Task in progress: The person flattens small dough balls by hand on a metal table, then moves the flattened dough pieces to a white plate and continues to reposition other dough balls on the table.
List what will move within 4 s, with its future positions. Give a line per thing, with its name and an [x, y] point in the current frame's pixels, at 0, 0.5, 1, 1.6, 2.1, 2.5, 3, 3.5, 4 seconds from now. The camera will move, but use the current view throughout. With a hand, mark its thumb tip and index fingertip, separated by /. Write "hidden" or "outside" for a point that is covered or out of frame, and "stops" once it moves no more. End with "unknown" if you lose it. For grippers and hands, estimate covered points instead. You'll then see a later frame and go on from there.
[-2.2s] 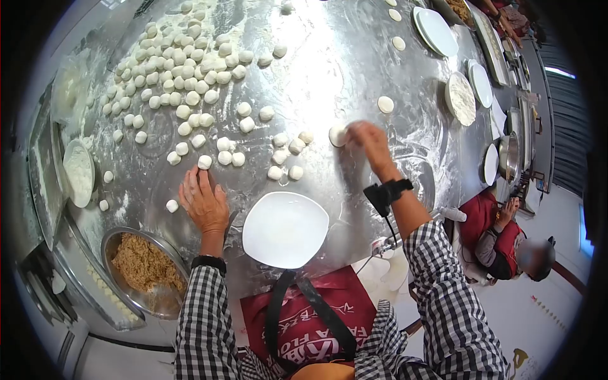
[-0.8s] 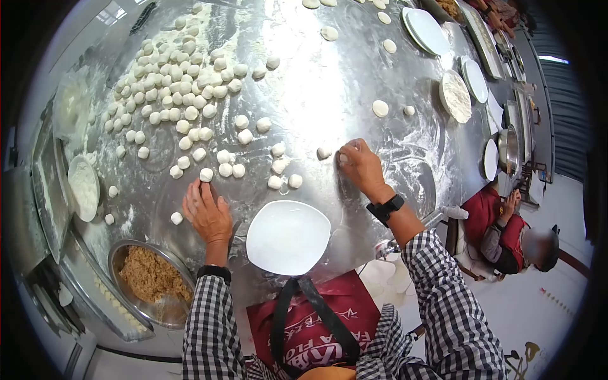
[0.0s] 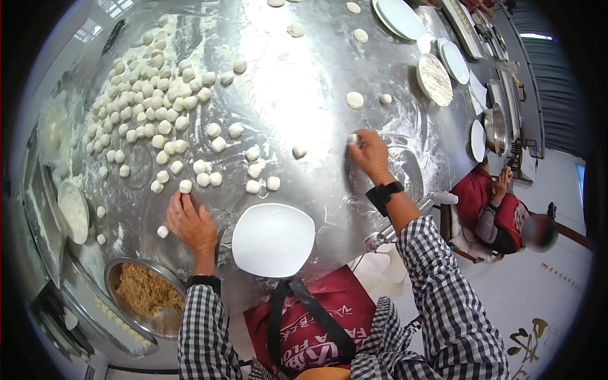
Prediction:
white dough piece: [352, 140] [415, 148] [342, 155] [335, 153] stops
white dough piece: [299, 151] [299, 151] [299, 151] [299, 151] [299, 151] [299, 151] [298, 149] [304, 145] [311, 147]
right hand: [350, 142]/[356, 134] [410, 147]/[414, 142] [342, 162]/[340, 146] [326, 131]/[330, 116] [311, 131]/[323, 107] [342, 119]/[341, 109] [296, 142]/[300, 133] [308, 151]/[302, 139] [311, 153]/[310, 139]

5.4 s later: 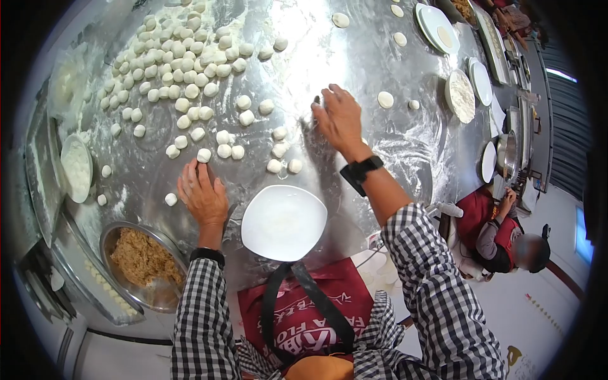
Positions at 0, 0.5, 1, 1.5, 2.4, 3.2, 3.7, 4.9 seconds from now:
white dough piece: [360, 147] [360, 147] [360, 147] [360, 147] [360, 147] [360, 147] [360, 147] [374, 83]
white dough piece: hidden hidden hidden hidden [321, 187] [323, 184] [391, 153] hidden
flattened dough disc: [385, 100] [385, 100] [385, 100] [385, 100] [385, 100] [385, 100] [385, 100] [390, 75]
left hand: [216, 180]/[203, 161] [216, 181]/[202, 161] [217, 181]/[201, 162] [216, 183]/[203, 164] [335, 205]/[335, 171] [324, 185]/[323, 175] [198, 178]/[188, 166] [213, 173]/[194, 156]
right hand: [313, 110]/[321, 97] [300, 121]/[308, 91] [365, 101]/[355, 93] [380, 95]/[375, 82] [345, 141]/[313, 131] [334, 180]/[331, 173] [401, 135]/[406, 128] [368, 100]/[365, 93]

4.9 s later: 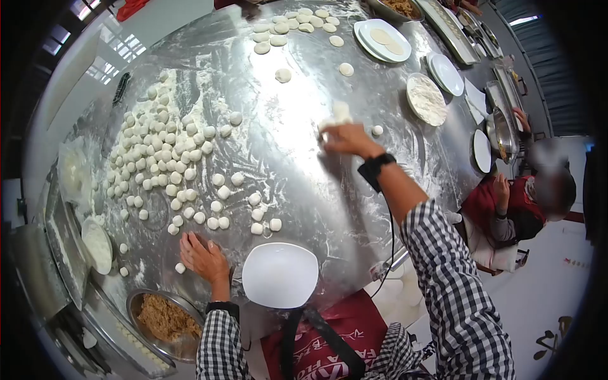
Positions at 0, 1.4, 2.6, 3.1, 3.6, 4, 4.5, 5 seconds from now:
white dough piece: [275, 224] [275, 224] [298, 202] [331, 193] [321, 165] [313, 141] [302, 113] [288, 81]
right hand: [326, 145]/[324, 138] [325, 173]/[334, 148] [298, 207]/[294, 197] [326, 199]/[330, 185] [302, 182]/[306, 157] [308, 173]/[309, 156] [322, 179]/[323, 168] [246, 135]/[234, 131]

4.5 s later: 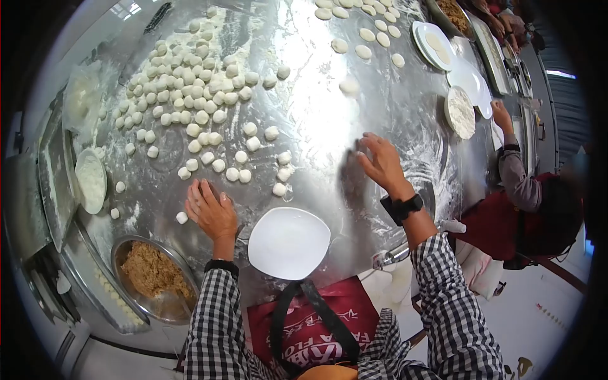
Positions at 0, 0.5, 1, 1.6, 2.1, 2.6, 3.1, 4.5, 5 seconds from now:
white dough piece: [350, 86] [344, 52] stops
white dough piece: [283, 72] [283, 84] [355, 157] [354, 161] [355, 156] hidden hidden hidden hidden
white dough piece: [284, 158] [284, 158] [284, 158] [284, 158] [284, 158] [284, 158] [284, 158] [348, 151] [347, 151]
right hand: [360, 154]/[363, 145] [292, 92]/[280, 84] [355, 164]/[356, 151] [352, 169]/[353, 154] [354, 163]/[357, 151] [339, 140]/[351, 123] [332, 140]/[344, 116] [345, 154]/[350, 145] [336, 119]/[343, 107]

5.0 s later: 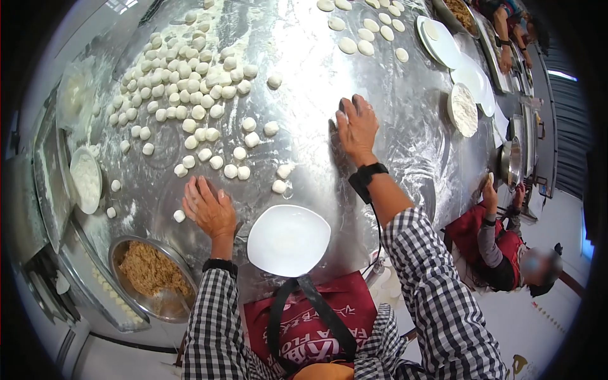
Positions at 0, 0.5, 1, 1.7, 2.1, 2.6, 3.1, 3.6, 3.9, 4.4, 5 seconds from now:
white dough piece: [275, 82] [275, 82] [275, 82] [299, 108] [348, 151] [347, 151] [344, 140] [356, 144] stops
right hand: [338, 114]/[345, 101] [328, 118]/[341, 96] [340, 166]/[341, 160] [308, 107]/[297, 103] [346, 156]/[345, 146] [348, 115]/[351, 108] [345, 142]/[346, 129] [362, 136]/[362, 131] [336, 123]/[343, 104] [330, 126]/[344, 101] [360, 126]/[355, 120]

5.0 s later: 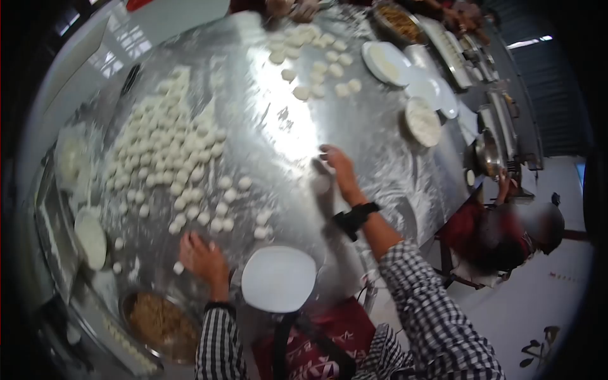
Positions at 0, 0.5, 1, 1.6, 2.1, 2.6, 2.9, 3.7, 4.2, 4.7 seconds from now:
white squarish plate: [278, 278] [278, 278] [278, 278] [278, 278] [278, 278] [278, 278] [278, 278] [344, 197] [343, 191] [343, 191]
white dough piece: [262, 218] [262, 218] [306, 195] [304, 198] [302, 200] [302, 200] [306, 165] [314, 111] stops
white dough piece: [260, 233] [260, 233] [260, 233] [260, 233] [260, 233] [260, 233] [260, 233] [260, 233] [273, 214] [281, 224]
right hand: [320, 166]/[316, 161] [289, 203]/[278, 193] [306, 200]/[305, 191] [285, 177]/[291, 156] [288, 166]/[290, 151] [279, 190]/[278, 172] [304, 190]/[303, 181] [364, 181]/[364, 174] [273, 220]/[271, 210] [279, 229]/[278, 218]

